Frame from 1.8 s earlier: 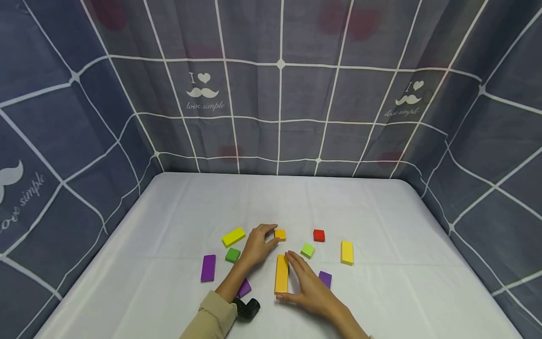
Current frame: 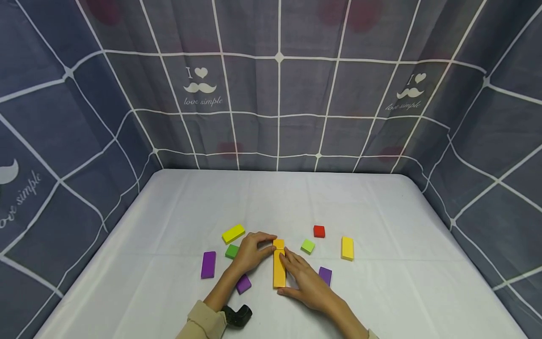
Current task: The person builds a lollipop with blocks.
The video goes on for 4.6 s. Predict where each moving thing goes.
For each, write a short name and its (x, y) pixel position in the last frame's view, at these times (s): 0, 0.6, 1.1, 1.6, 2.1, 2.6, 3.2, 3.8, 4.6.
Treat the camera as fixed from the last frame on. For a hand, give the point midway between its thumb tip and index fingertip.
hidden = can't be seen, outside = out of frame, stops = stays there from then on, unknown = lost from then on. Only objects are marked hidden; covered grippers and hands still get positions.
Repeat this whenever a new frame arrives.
left hand: (274, 245) (274, 245) (274, 246) (274, 245) (274, 245) (273, 245) (253, 224) (226, 232) (233, 231)
right hand: (276, 275) (275, 275) (279, 266) stops

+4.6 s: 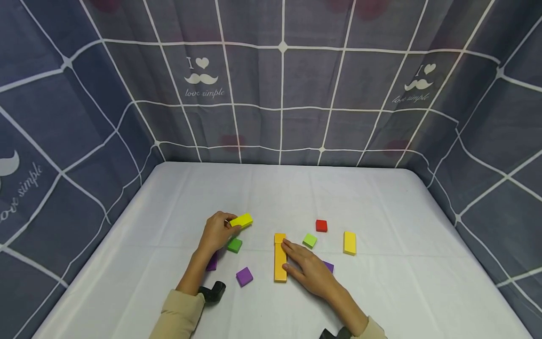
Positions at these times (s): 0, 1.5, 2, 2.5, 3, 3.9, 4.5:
lemon yellow rectangular block: (240, 222) (275, 228) (275, 227) (278, 228) stops
left hand: (235, 225) (269, 228) (266, 229) (268, 230) stops

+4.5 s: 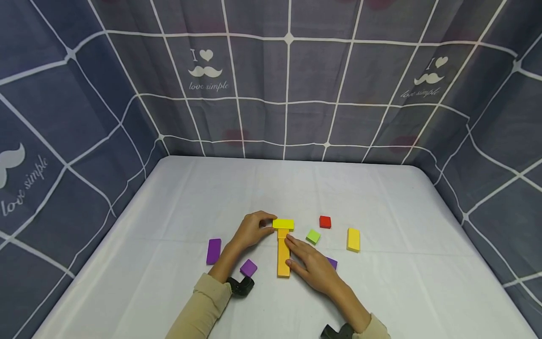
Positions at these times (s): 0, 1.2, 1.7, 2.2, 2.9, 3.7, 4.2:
green square block: hidden (240, 239) (240, 237) (259, 210) (276, 210) (280, 213) (283, 215)
small purple square block: (248, 268) (248, 268) (248, 268) (248, 268) (255, 265) (259, 262) (259, 262)
left hand: (273, 225) (239, 237) (237, 238) (257, 213) (275, 211) (278, 214) (280, 215)

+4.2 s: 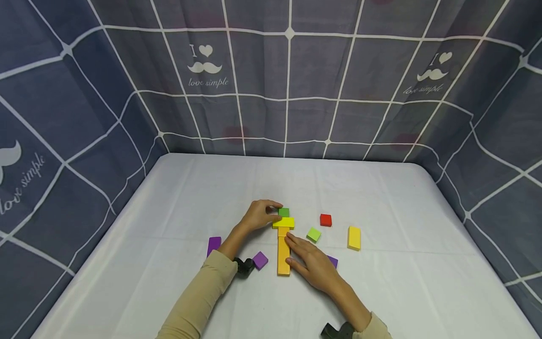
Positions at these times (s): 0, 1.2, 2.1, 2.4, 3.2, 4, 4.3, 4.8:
small purple square block: (260, 260) (260, 260) (260, 260) (260, 260) (260, 246) (265, 207) (269, 210) (275, 211)
left hand: (280, 214) (280, 212) (265, 239) (259, 255) (258, 246) (263, 207) (267, 210) (271, 210)

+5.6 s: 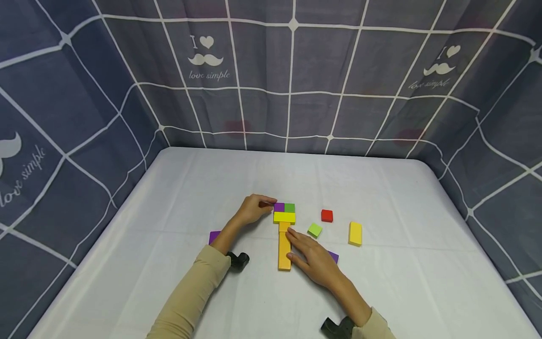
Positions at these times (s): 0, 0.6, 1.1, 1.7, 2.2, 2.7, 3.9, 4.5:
purple rectangular block: (214, 237) (214, 237) (214, 237) (214, 237) (214, 242) (234, 225) (266, 205) (268, 204)
left hand: (273, 206) (271, 207) (240, 209) (210, 240) (210, 246) (231, 227) (261, 206) (263, 204)

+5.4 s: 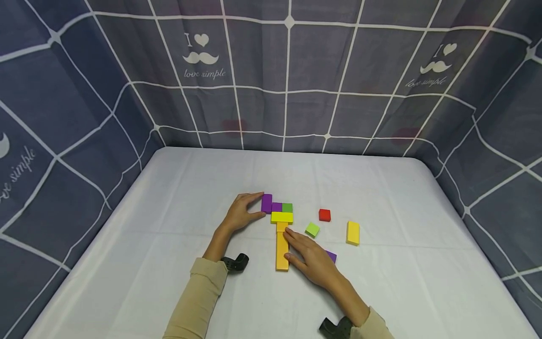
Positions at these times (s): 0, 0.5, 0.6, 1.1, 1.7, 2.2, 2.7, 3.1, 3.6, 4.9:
light lime green square block: (312, 230) (312, 230) (312, 230) (312, 230) (312, 230) (312, 230) (312, 230) (312, 230) (312, 229) (302, 204)

